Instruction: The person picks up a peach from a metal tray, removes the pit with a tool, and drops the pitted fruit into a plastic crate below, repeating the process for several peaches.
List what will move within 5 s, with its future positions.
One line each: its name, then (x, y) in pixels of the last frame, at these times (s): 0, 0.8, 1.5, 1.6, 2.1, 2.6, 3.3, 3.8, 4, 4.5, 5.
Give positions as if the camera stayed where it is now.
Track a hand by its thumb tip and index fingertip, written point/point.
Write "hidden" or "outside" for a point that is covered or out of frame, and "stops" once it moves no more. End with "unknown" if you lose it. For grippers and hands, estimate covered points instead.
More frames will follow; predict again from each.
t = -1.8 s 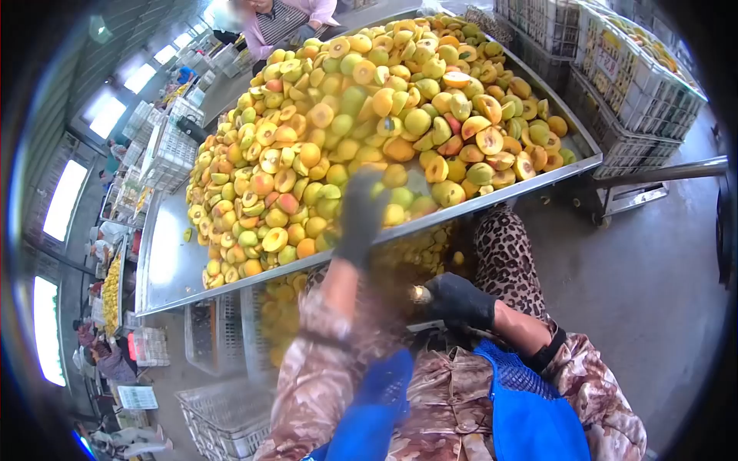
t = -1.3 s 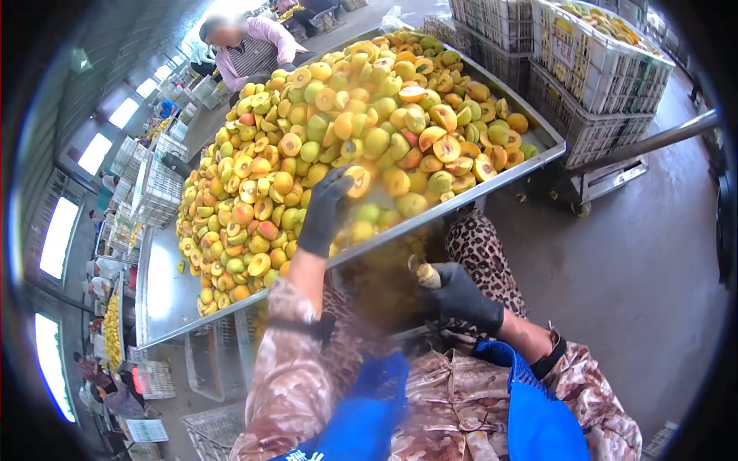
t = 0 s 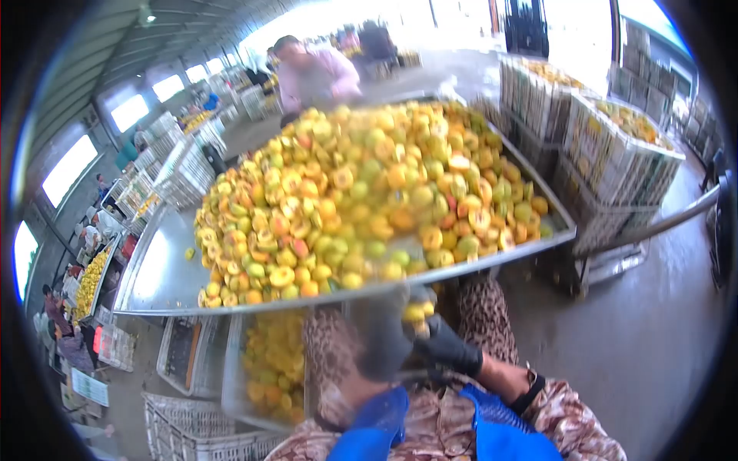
metal pitting tool: (420, 328) (398, 336) (434, 313) (427, 334) (425, 314) (415, 328) (403, 320) (413, 333) (431, 346) (406, 321) (489, 192)
yellow peach half: hidden hidden (386, 225) (371, 234) (408, 295) (380, 303) (380, 303) (400, 322) (409, 338) hidden hidden
left hand: (407, 293)/(422, 304) (282, 291)/(278, 286) (383, 220)/(389, 220) (355, 226)/(372, 223) (378, 276)/(408, 273) (352, 285)/(381, 282) (349, 286)/(376, 283) (380, 302)/(408, 308) (398, 305)/(418, 326) (313, 255)/(307, 241) (423, 181)/(417, 167)
right hand: (402, 341)/(395, 325) (418, 341)/(422, 342) (438, 328)/(442, 323) (440, 346)/(444, 347) (411, 328)/(412, 333) (415, 342)/(422, 343) (393, 338)/(396, 331) (390, 338)/(386, 328) (404, 363)/(396, 355) (411, 330)/(416, 329) (485, 199)/(490, 187)

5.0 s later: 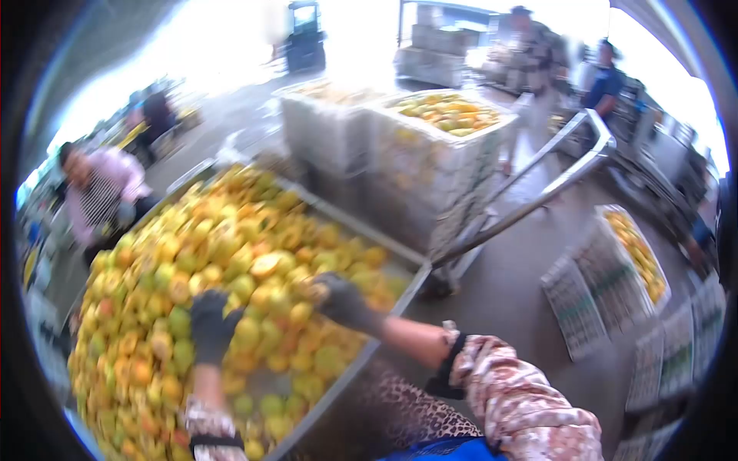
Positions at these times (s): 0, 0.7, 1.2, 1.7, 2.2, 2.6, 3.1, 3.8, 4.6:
metal pitting tool: (316, 292) (281, 301) (234, 363) (262, 376) (299, 389) (306, 437) (314, 457) (324, 460) (316, 450)
large yellow peach half: hidden hidden hidden hidden (263, 442) (281, 440) (287, 460) outside (299, 450)
left hand: (239, 311)/(224, 297) (241, 330)/(230, 310) (228, 390)/(204, 371) (220, 440)/(192, 432) (256, 446)/(254, 426) (252, 457)/(260, 428) outside/(275, 440) outside/(284, 444) (260, 451)/(287, 431)
right hand: (316, 302)/(314, 285) (273, 315)/(280, 307) (234, 380)/(244, 369) (247, 389)/(238, 378) (288, 413)/(291, 409) (306, 446)/(309, 445) outside outside outside/(316, 459)

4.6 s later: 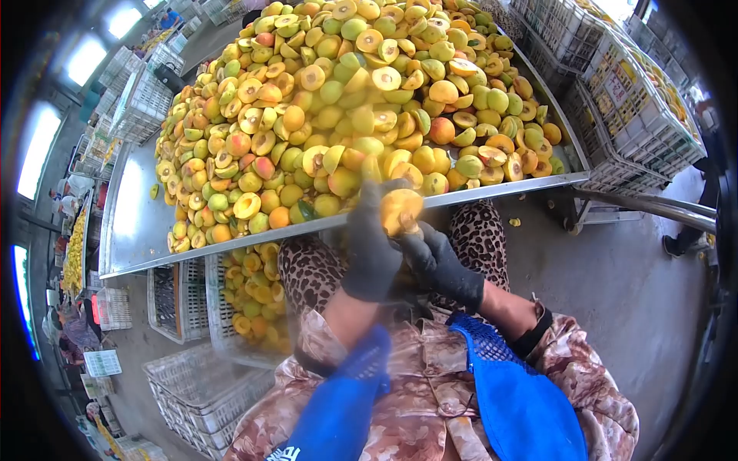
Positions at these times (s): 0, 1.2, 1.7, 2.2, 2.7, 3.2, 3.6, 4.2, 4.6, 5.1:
metal pitting tool: (409, 227) (394, 238) (391, 241) (389, 237) hidden hidden hidden hidden hidden hidden
large yellow peach half: (400, 211) (374, 223) (372, 225) (273, 234) (264, 247) (285, 244) (328, 236) (353, 234) (356, 242) (348, 239)
left hand: (363, 185)/(404, 186) (333, 191)/(379, 197) (330, 197)/(375, 199) (234, 229)/(266, 212) (231, 257)/(259, 239) (252, 247)/(277, 229) (298, 227)/(321, 212) (326, 225)/(345, 211) (344, 228)/(354, 227) (330, 228)/(349, 220)
right hand: (398, 264)/(399, 238) (382, 274)/(372, 242) (384, 283)/(371, 247) (384, 265)/(386, 248) (390, 295)/(389, 295) (384, 280)/(372, 270) (366, 282)/(364, 261) (350, 264)/(352, 253) (364, 236)/(363, 219) (356, 246)/(353, 218)

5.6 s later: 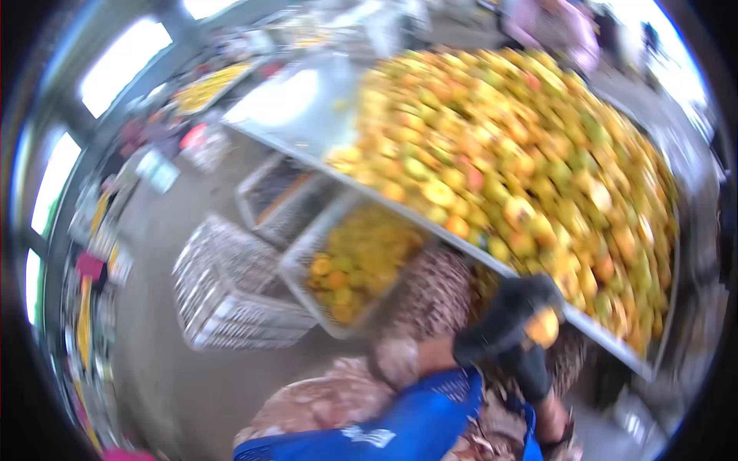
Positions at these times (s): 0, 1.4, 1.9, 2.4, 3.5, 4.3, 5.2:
metal pitting tool: hidden hidden hidden (548, 312) (534, 329) (522, 340) (533, 309)
yellow peach half: (520, 212) (520, 212) (526, 226) (533, 243) (552, 317) (454, 249) hidden
orange-yellow peach half: hidden hidden hidden (528, 215) (528, 215) (528, 215) (530, 284)
left hand: (547, 299)/(548, 312) (363, 265)/(353, 248) (538, 230)/(544, 209) (533, 229)/(545, 228) (562, 307)/(565, 307) (451, 225)/(465, 235) (524, 280)/(530, 264)
right hand: (493, 344)/(505, 313) (482, 328)/(484, 326) (492, 335)/(495, 326) (538, 325)/(537, 303) (527, 324)/(518, 332) (499, 357)/(497, 347) (517, 314)/(515, 309)

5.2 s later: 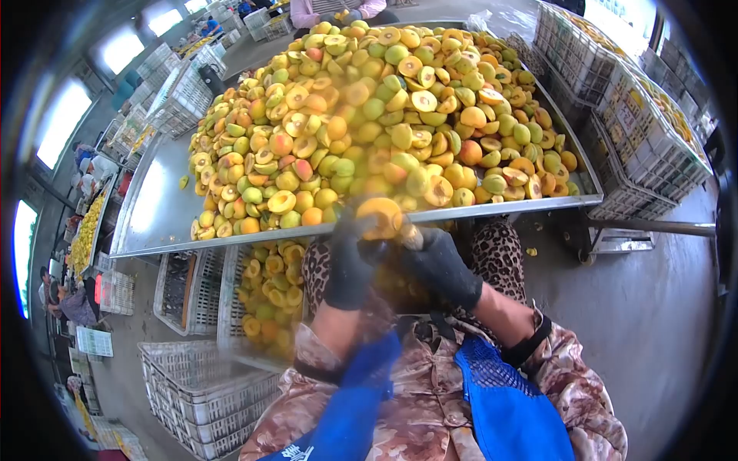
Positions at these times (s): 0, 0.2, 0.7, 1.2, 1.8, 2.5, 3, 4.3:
metal pitting tool: (409, 235) (424, 236) (420, 254) (431, 263) (436, 271) hidden hidden hidden
orange-yellow peach half: (379, 218) (400, 226) (406, 242) (424, 254) (440, 271) (344, 231) (339, 229) (311, 237)
left hand: (373, 219)/(372, 202) (381, 218)/(395, 203) (371, 217)/(400, 213) (397, 224)/(422, 228) (425, 245)/(441, 243) (314, 230)/(335, 220) (308, 229)/(335, 220) (282, 240)/(313, 227)
right hand: (397, 251)/(394, 248) (408, 258)/(408, 247) (403, 262)/(403, 266) (417, 271)/(418, 275) (416, 291)/(416, 284) (429, 271)/(430, 267) (410, 300)/(412, 291) (410, 294)/(407, 291)

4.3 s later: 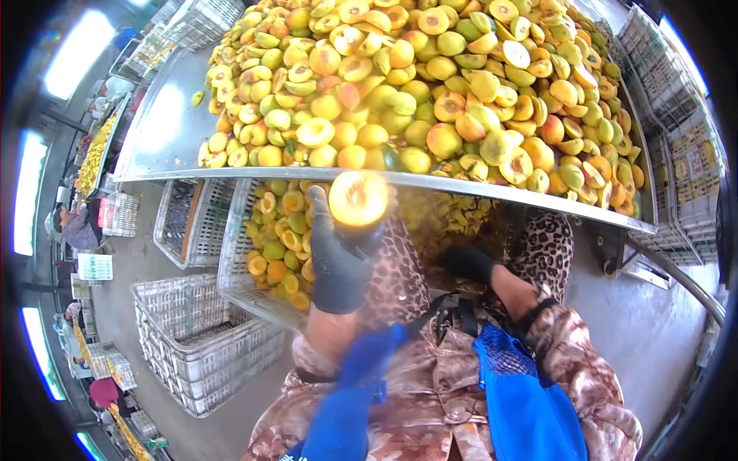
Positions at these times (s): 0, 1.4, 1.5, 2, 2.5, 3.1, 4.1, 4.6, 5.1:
brown curved scraping tool: hidden (482, 233) (478, 232) (466, 255) hidden hidden (498, 250) hidden hidden
orange-yellow peach half: (359, 197) (494, 215) (479, 210) (499, 254) (534, 399) hidden hidden hidden hidden
peach half with red center: hidden hidden hidden hidden hidden hidden (492, 230) (387, 215) (334, 219)
left hand: (315, 194)/(359, 179) (504, 223)/(490, 189) (490, 220)/(471, 177) (506, 248)/(499, 204) (570, 370)/(545, 355) (337, 166)/(325, 149) (478, 214)/(496, 199) (353, 194)/(385, 186) (293, 213)/(326, 192)
right hand: (446, 268)/(443, 263) (471, 247)/(473, 236) (475, 241)/(480, 229) (453, 277)/(456, 253) (440, 306)/(444, 270) (473, 285)/(471, 271) (487, 271)/(483, 251) (452, 240)/(456, 235) (456, 250)/(453, 240)

